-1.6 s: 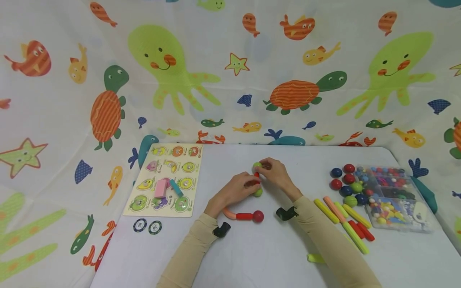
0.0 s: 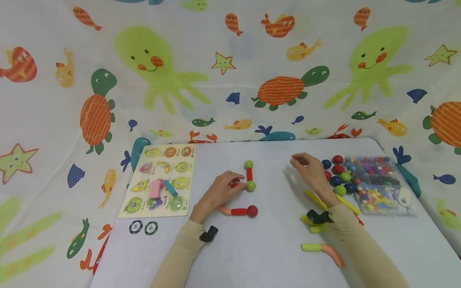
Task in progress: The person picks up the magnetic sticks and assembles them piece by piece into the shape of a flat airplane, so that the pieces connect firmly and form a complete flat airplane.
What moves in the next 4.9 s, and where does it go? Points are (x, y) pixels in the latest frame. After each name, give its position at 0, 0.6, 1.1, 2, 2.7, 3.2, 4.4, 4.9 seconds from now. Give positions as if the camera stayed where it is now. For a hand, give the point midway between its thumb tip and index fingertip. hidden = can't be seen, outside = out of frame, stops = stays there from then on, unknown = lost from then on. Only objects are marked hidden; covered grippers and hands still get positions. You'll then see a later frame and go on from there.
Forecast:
yellow curved magnetic stick: (310, 221) (310, 221) (310, 221) (300, 209) (302, 201) (289, 170) (258, 162) (258, 162)
left hand: (241, 183) (242, 183) (242, 183) (242, 183) (241, 180) (241, 168) (246, 164) (245, 164)
right hand: (290, 158) (327, 175) (313, 214) (295, 208) (296, 203) (283, 171) (254, 163) (256, 161)

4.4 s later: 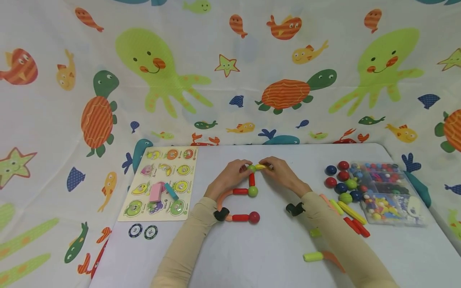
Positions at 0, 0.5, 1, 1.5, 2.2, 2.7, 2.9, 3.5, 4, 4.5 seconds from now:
red magnetic ball: (331, 182) (331, 182) (331, 182) (331, 182) (333, 182) (328, 179) (319, 176) (282, 173) (274, 171) (275, 170)
left hand: (248, 168) (248, 168) (248, 168) (250, 166) (257, 166) (258, 168) (258, 167) (258, 166) stops
right hand: (257, 167) (259, 165) (297, 162) (325, 173) (328, 182) (324, 180) (314, 177) (277, 174) (270, 173) (271, 172)

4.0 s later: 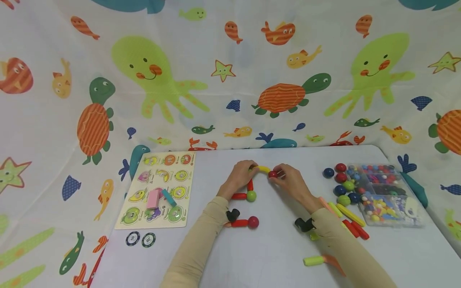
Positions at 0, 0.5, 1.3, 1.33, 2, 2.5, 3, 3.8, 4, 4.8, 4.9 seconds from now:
pink straight magnetic stick: (328, 208) (328, 208) (328, 208) (328, 208) (328, 208) (326, 206) (330, 198) (326, 194) (327, 193) (324, 185) (319, 184)
left hand: (255, 169) (253, 168) (243, 170) (243, 171) (244, 175) (244, 179) (245, 181) (245, 181) (246, 181) stops
right hand: (268, 176) (269, 175) (317, 183) (318, 184) (324, 206) (323, 210) (326, 198) (321, 196) (322, 193) (319, 182) (314, 181)

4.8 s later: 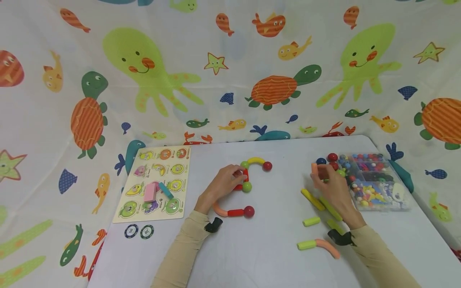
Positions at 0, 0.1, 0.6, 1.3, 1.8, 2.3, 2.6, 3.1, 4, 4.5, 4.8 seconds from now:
pink straight magnetic stick: (316, 174) (310, 173) (287, 174) (273, 180) stops
dark blue magnetic ball: (322, 173) (322, 173) (322, 173) (322, 173) (322, 173) (322, 173) (322, 173) (322, 173) (322, 171) (309, 171) (299, 176)
left hand: (242, 175) (242, 176) (243, 182) (245, 186) (245, 187) (246, 188) (246, 188) (245, 188) (252, 179) (264, 177) (269, 178)
right hand: (311, 172) (306, 171) (283, 173) (270, 178) (268, 176) (268, 175) (280, 168) (316, 164) (318, 171) (304, 171) (294, 176)

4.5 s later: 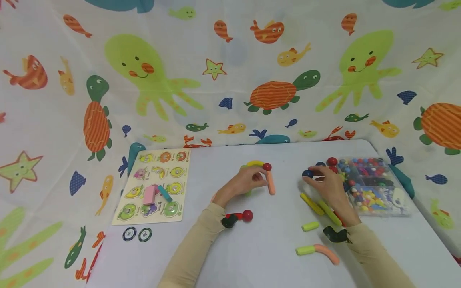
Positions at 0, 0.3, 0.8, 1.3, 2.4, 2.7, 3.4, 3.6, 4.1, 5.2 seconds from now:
dark blue magnetic ball: (307, 174) (297, 179) (286, 190) (275, 195) (273, 197) (273, 197) (273, 197) (273, 197) (273, 197) hidden
short lime magnetic stick: (310, 226) (310, 226) (310, 226) (310, 226) (310, 226) (310, 226) (309, 224) (306, 221) (282, 197) (256, 190)
left hand: (263, 180) (269, 181) (272, 185) (271, 184) (246, 180) (245, 184) (245, 190) stops
right hand: (303, 174) (293, 179) (282, 191) (271, 196) (309, 195) (310, 213) (302, 228) (299, 224) (277, 201) (251, 192)

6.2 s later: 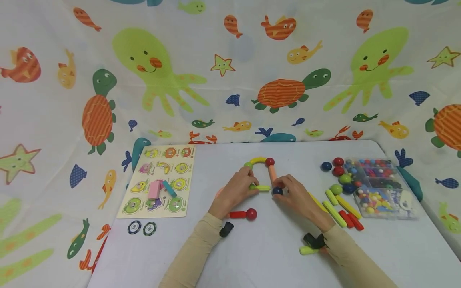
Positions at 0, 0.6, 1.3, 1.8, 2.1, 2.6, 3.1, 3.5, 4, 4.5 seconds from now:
green magnetic ball: (248, 166) (248, 166) (248, 166) (237, 156) stops
yellow curved magnetic stick: (258, 160) (258, 160) (258, 160) (245, 149) stops
red magnetic ball: (269, 162) (269, 162) (269, 162) (256, 151) stops
pink straight magnetic stick: (272, 174) (271, 172) (266, 170) (260, 162) stops
dark blue magnetic ball: (277, 191) (275, 189) (270, 186) (263, 176) stops
short lime magnetic stick: (263, 188) (263, 188) (258, 186) (251, 177) stops
red and pink magnetic stick assembly with balls: (236, 202) (236, 202) (232, 197) (226, 188) stops
left hand: (255, 189) (255, 189) (238, 214) (231, 203) stops
right hand: (270, 191) (267, 190) (262, 187) (255, 179) (260, 176) (301, 173) (329, 184) (328, 195) stops

